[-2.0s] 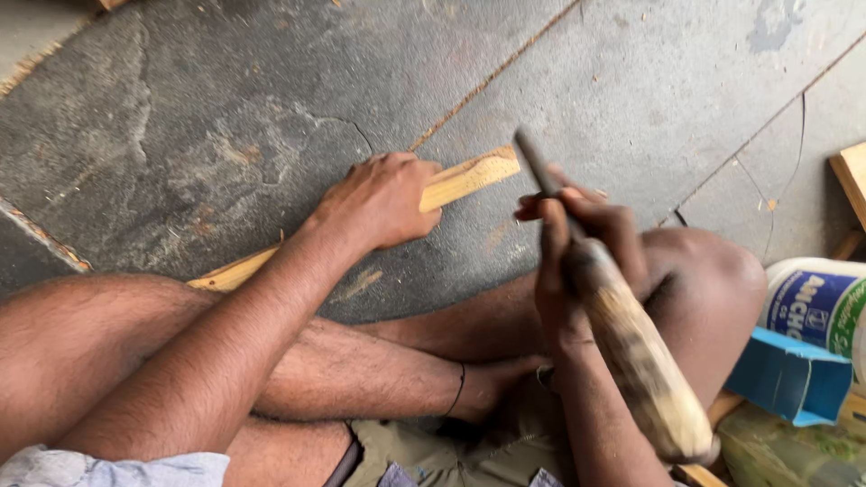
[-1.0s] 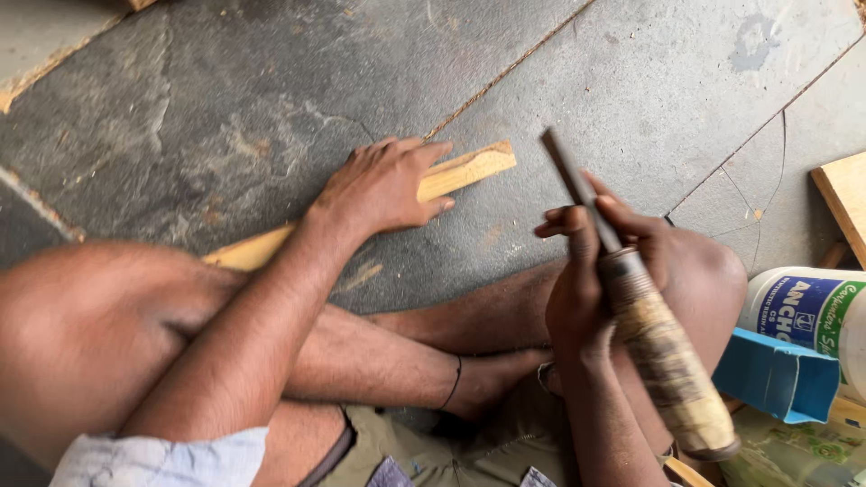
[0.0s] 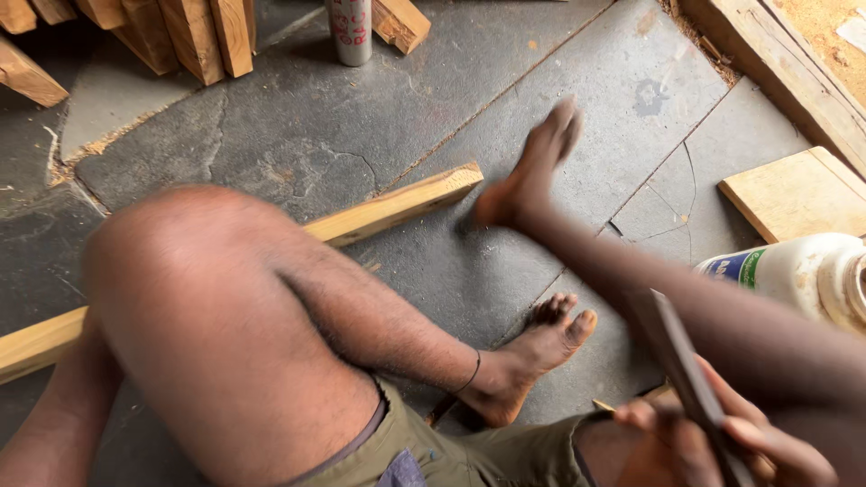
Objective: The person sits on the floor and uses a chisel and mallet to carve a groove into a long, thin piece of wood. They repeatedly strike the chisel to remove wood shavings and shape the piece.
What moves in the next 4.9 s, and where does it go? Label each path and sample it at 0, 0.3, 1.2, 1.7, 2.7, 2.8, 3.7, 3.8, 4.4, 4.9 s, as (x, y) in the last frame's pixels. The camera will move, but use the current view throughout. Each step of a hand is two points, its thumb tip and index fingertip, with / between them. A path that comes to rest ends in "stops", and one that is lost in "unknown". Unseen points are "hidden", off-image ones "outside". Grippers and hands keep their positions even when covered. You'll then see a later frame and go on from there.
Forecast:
wooden-handled chisel: (717, 446) (664, 396) (615, 305) (527, 279) (529, 298) (529, 295) (532, 288) (529, 289) (520, 283) (524, 276)
long thin wooden strip: (325, 233) (374, 259) (381, 266) (385, 245) stops
left hand: (206, 304)/(189, 295) (202, 325)/(187, 322) (476, 351)/(472, 331) (496, 354)/(496, 330) (423, 191)/(422, 163) (425, 194)/(422, 167) (431, 205)/(429, 182) stops
right hand: (697, 373)/(734, 372) (611, 331)/(629, 325) (567, 268)/(588, 246) (493, 246)/(501, 241) (493, 260)/(508, 264) (490, 260)/(506, 263) (492, 259)/(502, 253) (490, 255)/(500, 248) (483, 247)/(498, 248) (495, 242)/(507, 245)

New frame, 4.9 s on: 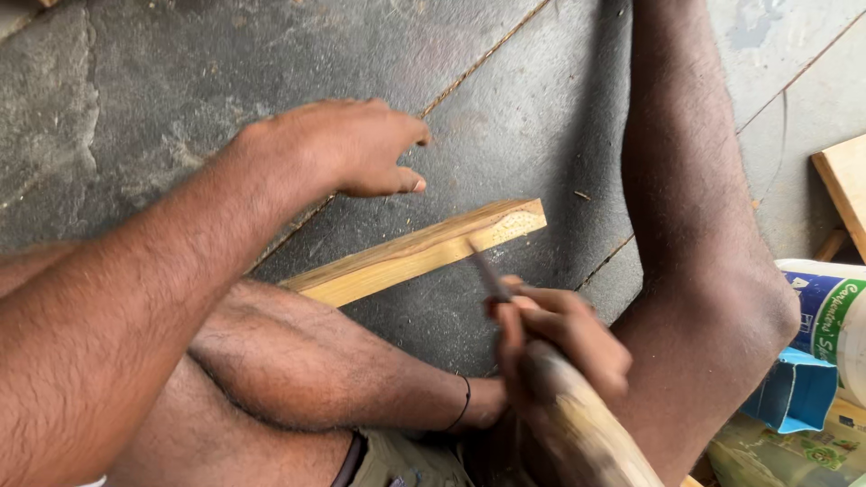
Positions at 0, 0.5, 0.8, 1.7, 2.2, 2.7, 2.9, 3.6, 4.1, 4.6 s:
wooden-handled chisel: (552, 375) (607, 405) (540, 355) (565, 367) (596, 420) (553, 358) (580, 375) (546, 367) (585, 396) (589, 397)
long thin wooden strip: (341, 279) (341, 279) (341, 279) (341, 279) (407, 247) stops
left hand: (419, 192)/(415, 143) (415, 181)/(410, 133) (421, 182)/(415, 132) (396, 273)/(384, 231) (381, 302)/(405, 196) stops
right hand: (511, 303)/(530, 310) (512, 291)/(516, 294) (497, 287)/(508, 290) (519, 291)/(543, 291) (546, 323)/(562, 311) (514, 291)/(530, 288) (511, 290)/(524, 287) (496, 289)/(506, 297) (541, 332)/(570, 313) (551, 328)/(575, 307)

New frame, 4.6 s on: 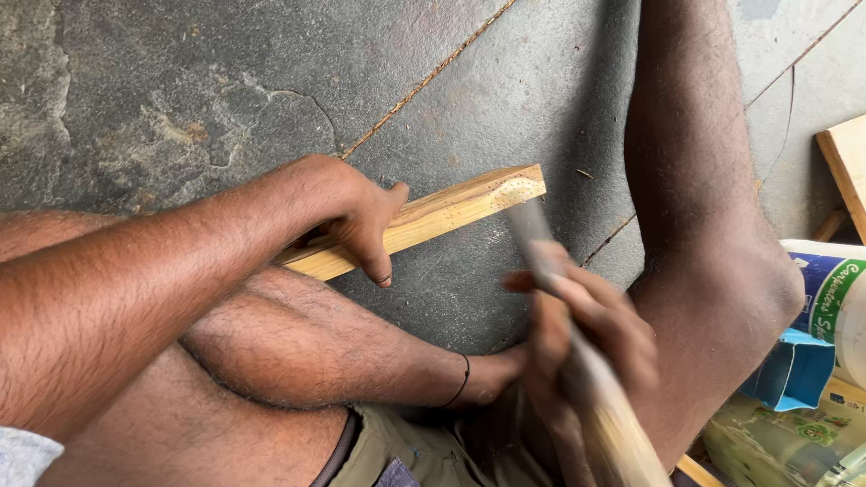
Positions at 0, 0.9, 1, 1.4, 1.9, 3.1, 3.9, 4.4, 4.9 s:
wooden-handled chisel: (590, 381) (552, 340) (576, 351) (583, 352) (610, 387) (585, 359) (560, 333) (569, 334) (613, 361)
left hand: (375, 288)/(395, 180) (374, 294)/(400, 183) (379, 289)/(395, 182) (376, 290)/(396, 183) (374, 289)/(396, 184) (378, 275)/(399, 177) stops
right hand: (552, 311)/(577, 290) (495, 262)/(509, 260) (529, 272)/(546, 257) (538, 272)/(553, 257) (590, 301)/(603, 283) (546, 285)/(545, 268) (505, 254)/(523, 258) (510, 258)/(529, 253) (578, 294)/(602, 274)

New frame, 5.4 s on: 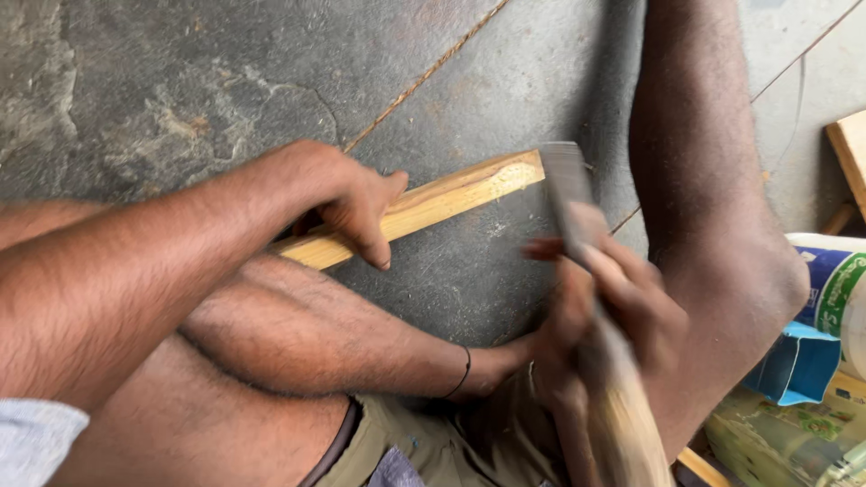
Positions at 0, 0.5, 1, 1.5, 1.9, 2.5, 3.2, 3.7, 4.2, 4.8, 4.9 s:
wooden-handled chisel: (606, 358) (554, 316) (576, 312) (620, 361) (618, 378) (576, 321) (566, 316) (594, 333) (612, 338) (669, 304) (677, 309)
long thin wooden strip: (399, 216) (394, 219) (393, 221) (395, 219) (395, 218) (391, 219) (386, 221) (388, 219) (389, 216) (376, 202) (395, 191)
left hand: (374, 266)/(395, 171) (373, 274)/(395, 170) (372, 272)/(396, 177) (375, 271)/(398, 177) (374, 271)/(394, 174) (370, 270)/(393, 172) (369, 274)/(387, 175) (369, 271)/(388, 170) (368, 268)/(389, 167) (378, 243)/(388, 198) (401, 228)/(411, 187)
right hand: (578, 285)/(590, 260) (498, 241)/(517, 239) (517, 230)/(537, 229) (568, 260)/(586, 248) (566, 270)/(583, 258) (521, 239)/(539, 239) (508, 237)/(522, 237) (543, 247)/(554, 252) (561, 246)/(582, 242) (601, 251)/(645, 211) (606, 251)/(639, 228)

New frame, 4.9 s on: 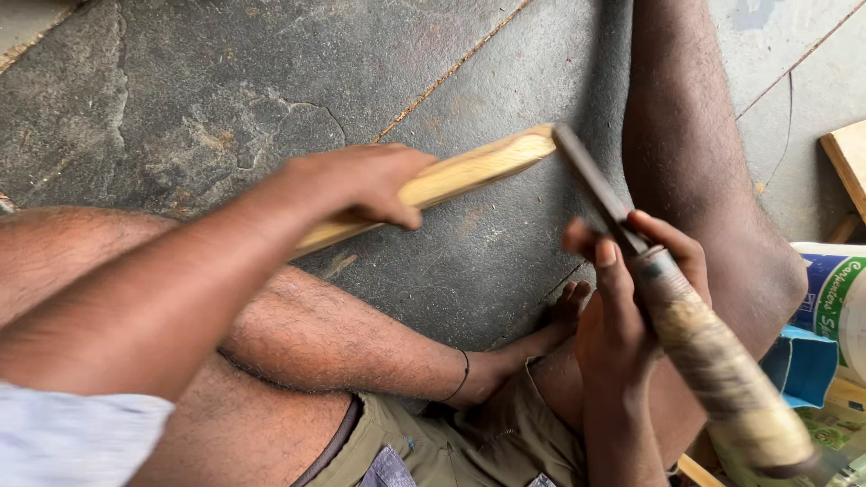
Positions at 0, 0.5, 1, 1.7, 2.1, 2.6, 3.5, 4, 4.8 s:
wooden-handled chisel: (673, 298) (604, 327) (585, 304) (601, 337) (582, 321) (611, 347) (595, 339) (565, 295) (562, 307)
long thin wooden strip: (406, 193) (434, 203) (414, 218) (414, 221) (415, 220) (414, 222) (418, 212) (413, 206) (411, 208)
left hand: (412, 228)/(421, 190) (460, 253)/(450, 185) (390, 286)/(391, 223) (389, 287)/(399, 215) (384, 286)/(398, 212) (380, 284)/(399, 204) (379, 279)/(400, 199) (377, 276)/(399, 197) (371, 273)/(398, 194)
right hand: (604, 243)/(636, 222) (547, 272)/(576, 269) (519, 257)/(546, 245) (548, 276)/(579, 276) (530, 256)/(552, 255) (567, 259)/(596, 255) (541, 250)/(566, 244) (513, 227)/(532, 224) (510, 239)/(529, 238)

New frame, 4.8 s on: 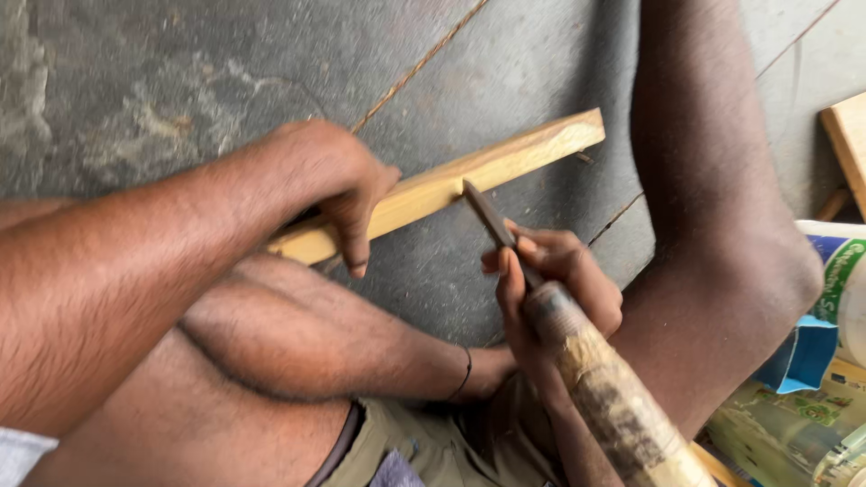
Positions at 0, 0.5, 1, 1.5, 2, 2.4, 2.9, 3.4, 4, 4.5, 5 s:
wooden-handled chisel: (564, 325) (577, 325) (610, 350) (613, 350) (568, 306) (556, 308) (586, 310) (644, 380) (569, 323) (620, 338) (643, 372)
right hand: (506, 250)/(526, 247) (510, 238)/(531, 243) (576, 280)/(597, 267) (564, 260)/(580, 248) (505, 221)/(521, 220) (499, 228)/(520, 238) (530, 230)/(549, 227) (587, 277)/(600, 253) (510, 240)/(526, 238) (579, 260)/(602, 250) (591, 269)/(607, 250)

